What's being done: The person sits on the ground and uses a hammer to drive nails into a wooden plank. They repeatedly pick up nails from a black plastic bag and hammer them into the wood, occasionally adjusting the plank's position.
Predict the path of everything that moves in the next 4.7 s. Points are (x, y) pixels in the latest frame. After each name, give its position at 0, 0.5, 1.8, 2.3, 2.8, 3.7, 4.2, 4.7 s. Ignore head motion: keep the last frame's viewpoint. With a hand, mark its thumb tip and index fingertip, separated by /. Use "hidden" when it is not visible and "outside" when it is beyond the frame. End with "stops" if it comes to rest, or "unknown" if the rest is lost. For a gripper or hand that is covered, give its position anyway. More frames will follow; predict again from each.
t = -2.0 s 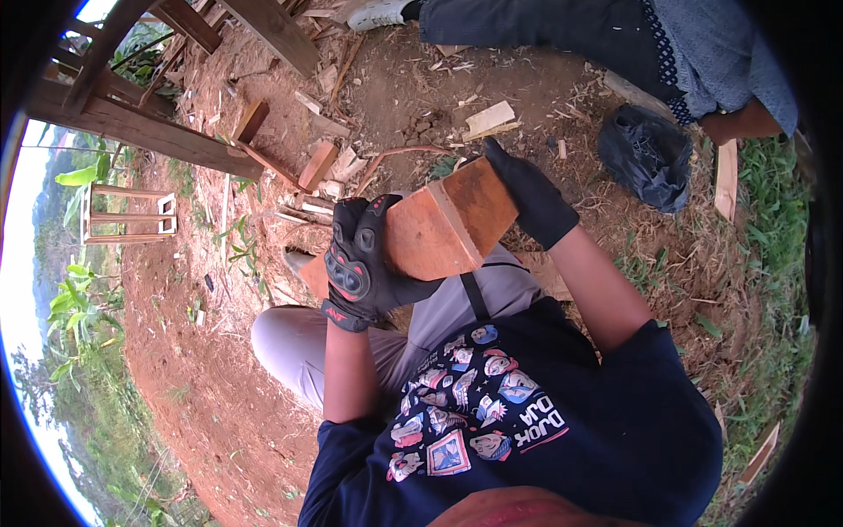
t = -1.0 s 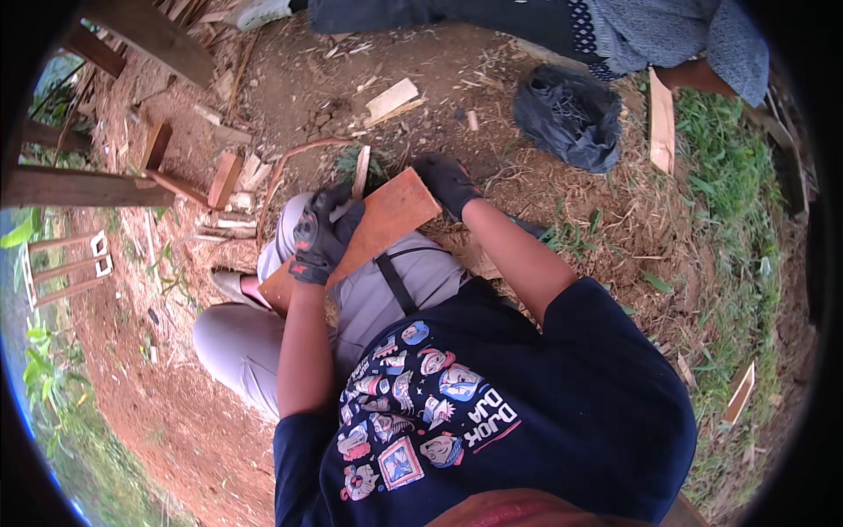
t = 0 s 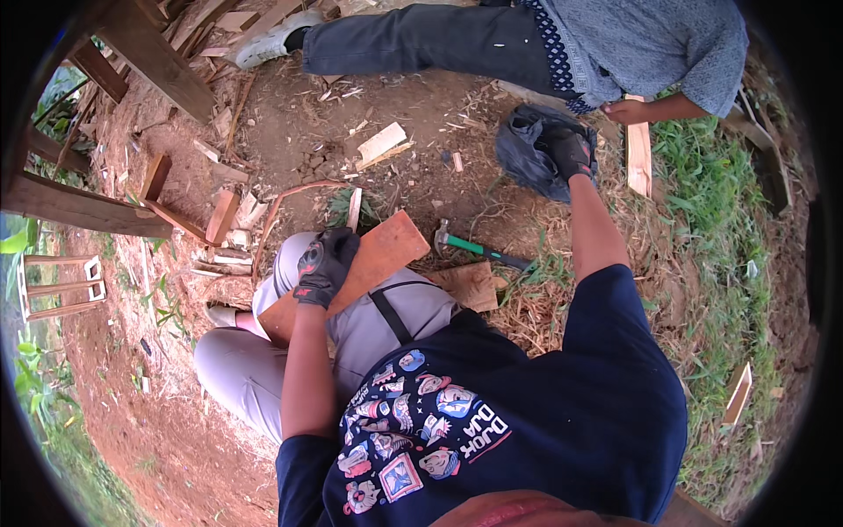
reddish-brown wooden plank assembly: (354, 270) (356, 270) (361, 269) (368, 268) (327, 299) (327, 299) (379, 268) (381, 262)
left hand: (357, 239)/(351, 233) (357, 236)/(350, 230) (359, 235)/(352, 229) (364, 231)/(355, 223) (418, 221)/(415, 203) (344, 211)/(345, 208) (369, 217)/(374, 217) (383, 211)/(379, 211)
right hand: (548, 137)/(551, 130) (564, 135)/(567, 133) (568, 131)/(576, 124) (573, 125)/(575, 119) (440, 201)/(440, 175) (559, 158)/(569, 142) (422, 263)/(418, 210) (410, 261)/(398, 211)

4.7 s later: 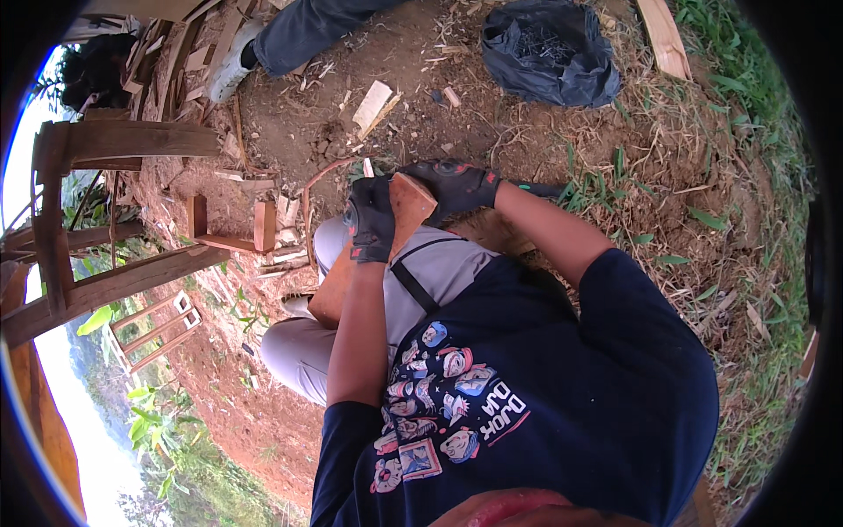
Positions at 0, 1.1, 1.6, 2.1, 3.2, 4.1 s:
reddish-brown wooden plank assembly: (374, 242) (354, 256) (336, 265) (329, 275) (328, 283) (310, 301)
green-handled claw hammer: (529, 188) (506, 183) (508, 182) (512, 180) (470, 154) (438, 176)
left hand: (381, 181)/(380, 181) (391, 184)/(390, 176) (394, 180)/(392, 173) (398, 178)/(398, 170) (398, 176)/(398, 166) (407, 175)/(402, 166)
right hand: (428, 219)/(400, 173) (519, 201)/(521, 184) (528, 193)/(521, 181) (536, 189)/(531, 178) (499, 181)/(491, 164) (484, 215)/(459, 188)

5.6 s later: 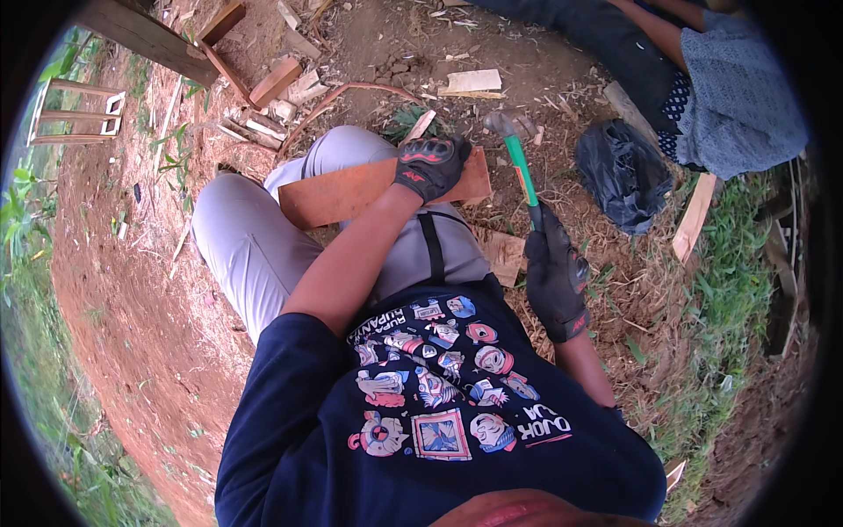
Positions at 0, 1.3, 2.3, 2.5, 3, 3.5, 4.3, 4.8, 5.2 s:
green-handled claw hammer: (528, 186) (511, 200) (526, 183) (553, 172) (533, 177) (547, 170) (530, 190) (535, 178) (550, 157)
left hand: (462, 150)/(454, 150) (460, 153)/(458, 151) (478, 158)/(476, 154) (479, 156)/(478, 152) (479, 157)/(477, 154) (477, 153)/(466, 152) (454, 151)/(446, 149) (451, 148)/(435, 152) (447, 146)/(433, 149)
right hand: (534, 239)/(536, 209) (522, 239)/(527, 211) (544, 231)/(542, 201) (548, 230)/(551, 195) (546, 224)/(549, 192) (539, 228)/(539, 199) (544, 235)/(546, 207) (546, 231)/(547, 196) (553, 222)/(563, 185)

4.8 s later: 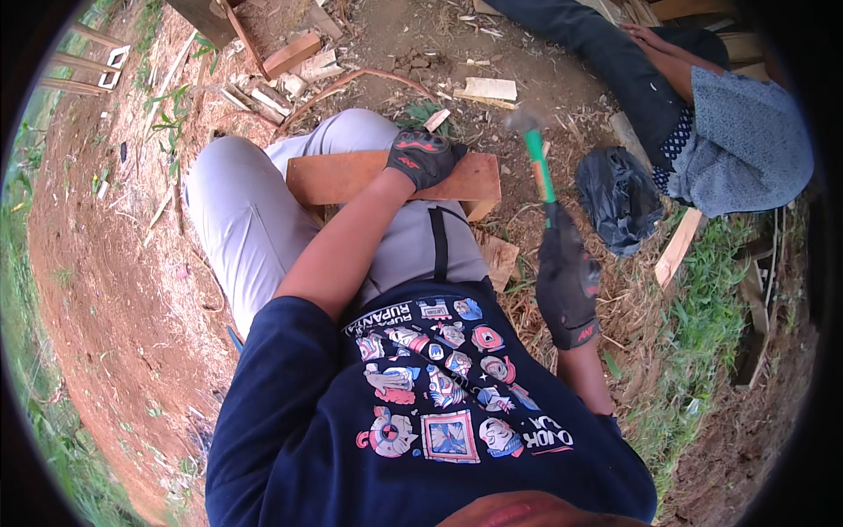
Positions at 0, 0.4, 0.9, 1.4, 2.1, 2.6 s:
green-handled claw hammer: (545, 187) (563, 169) (604, 196) (525, 204) (513, 207) (563, 173)
right hand: (551, 238)/(555, 206) (558, 231)/(572, 197) (545, 238)/(555, 211) (537, 234)/(544, 217) (523, 240)/(533, 231) (540, 196)/(539, 206)

